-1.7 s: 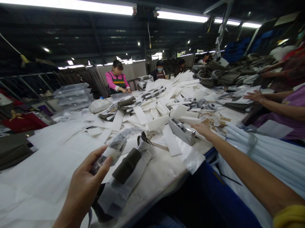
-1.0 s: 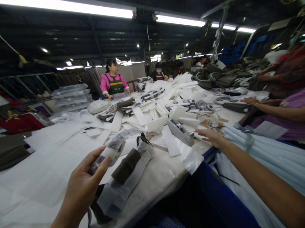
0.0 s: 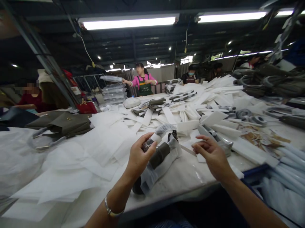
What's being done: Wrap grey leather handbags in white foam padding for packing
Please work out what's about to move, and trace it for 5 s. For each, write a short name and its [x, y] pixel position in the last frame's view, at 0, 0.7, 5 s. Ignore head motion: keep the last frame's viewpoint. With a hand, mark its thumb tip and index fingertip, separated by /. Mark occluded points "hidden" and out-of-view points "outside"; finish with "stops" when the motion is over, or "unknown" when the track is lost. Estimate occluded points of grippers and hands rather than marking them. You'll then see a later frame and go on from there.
piece of clear tape: [192, 148] [157, 142] hidden
left hand: [156, 142]/[154, 135] [158, 147]/[156, 138] [140, 133]/[137, 144]
right hand: [196, 146]/[198, 138] [158, 143]/[168, 145] unknown

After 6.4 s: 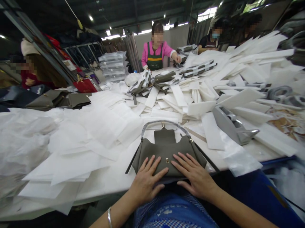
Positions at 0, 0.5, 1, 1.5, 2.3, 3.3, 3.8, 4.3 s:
thin white foam sheet: hidden hidden [130, 127] [150, 129] [163, 153] [169, 153] [168, 154] [167, 155]
left hand: [161, 182]/[168, 167] [166, 185]/[169, 167] [166, 183]/[167, 167] [164, 181]/[168, 165] [163, 183]/[168, 171] [165, 168]/[166, 154] unknown
right hand: [180, 177]/[171, 162] [144, 128]/[142, 125] [135, 114]/[136, 113] [164, 144]/[153, 143] [174, 181]/[162, 163] [174, 169]/[167, 159] unknown

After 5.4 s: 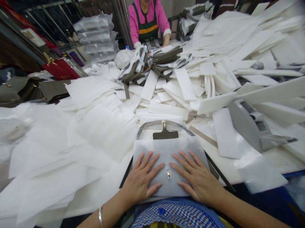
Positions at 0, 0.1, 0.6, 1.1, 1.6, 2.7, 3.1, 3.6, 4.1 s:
grey leather handbag with gold clasp: [168, 166] [168, 166] [166, 152] [166, 156] [166, 153] [171, 169] [170, 177] stops
thin white foam sheet: [168, 166] [168, 164] [165, 149] [166, 157] [166, 155] [172, 179] stops
left hand: [160, 184]/[164, 165] [159, 183]/[164, 164] [157, 152]/[156, 143] [157, 152]/[152, 154] [159, 149]/[161, 144] [170, 190]/[172, 166] [172, 191]/[173, 169] [161, 175]/[163, 169] [165, 161]/[165, 160]
right hand: [181, 180]/[171, 165] [180, 179]/[171, 164] [178, 157]/[176, 142] [176, 151]/[182, 153] [174, 149]/[179, 149] [166, 137]/[163, 131] [173, 161]/[165, 162] [173, 164]/[167, 165] [171, 165]/[168, 161]

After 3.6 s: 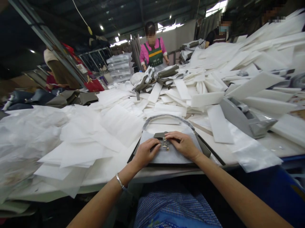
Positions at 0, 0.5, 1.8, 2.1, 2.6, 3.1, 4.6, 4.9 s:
left hand: [160, 145]/[162, 144] [164, 136]/[164, 138] [167, 137]/[164, 139] [168, 140]/[163, 140] [128, 176]/[130, 171] [122, 206]/[116, 189] [159, 164]/[168, 157] [160, 167]/[172, 159]
right hand: [170, 139]/[165, 139] [168, 140]/[166, 136] [169, 141]/[168, 137] [169, 141]/[168, 138] [167, 142]/[168, 137] [165, 143]/[166, 137] [178, 149]/[166, 146] [176, 150]/[166, 148]

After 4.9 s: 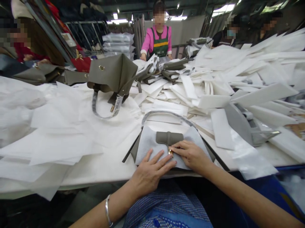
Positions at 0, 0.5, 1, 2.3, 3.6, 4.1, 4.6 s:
white foam strip: hidden hidden hidden [169, 140] [171, 151] [174, 152] [172, 148]
white foam tube: hidden hidden hidden hidden outside outside [246, 220]
left hand: [161, 170]/[175, 163] [165, 172]/[174, 161] [164, 172]/[174, 162] [169, 171]/[176, 159] [173, 164]/[178, 151] [171, 163]/[178, 151] [168, 160]/[176, 147]
right hand: [179, 152]/[168, 149] [171, 150]/[170, 153] [173, 153]/[170, 150] [195, 158]/[177, 148] outside unknown

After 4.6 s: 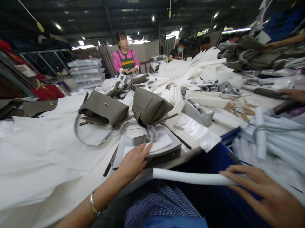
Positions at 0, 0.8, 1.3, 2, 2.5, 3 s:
grey leather handbag with gold clasp: [148, 150] [148, 152] [145, 151] [149, 146] [145, 148] [141, 149]
white foam strip: [148, 147] [147, 148] [147, 149] [156, 147] [150, 149] [143, 151]
grey leather handbag with wrapped handle: [150, 106] [150, 106] [157, 106] [85, 110] outside outside
left hand: [146, 159]/[151, 145] [147, 161]/[152, 146] [142, 160]/[151, 147] [157, 150]/[153, 143] unknown
right hand: [234, 184]/[222, 173] [170, 165]/[161, 162] [156, 120]/[157, 102] unknown

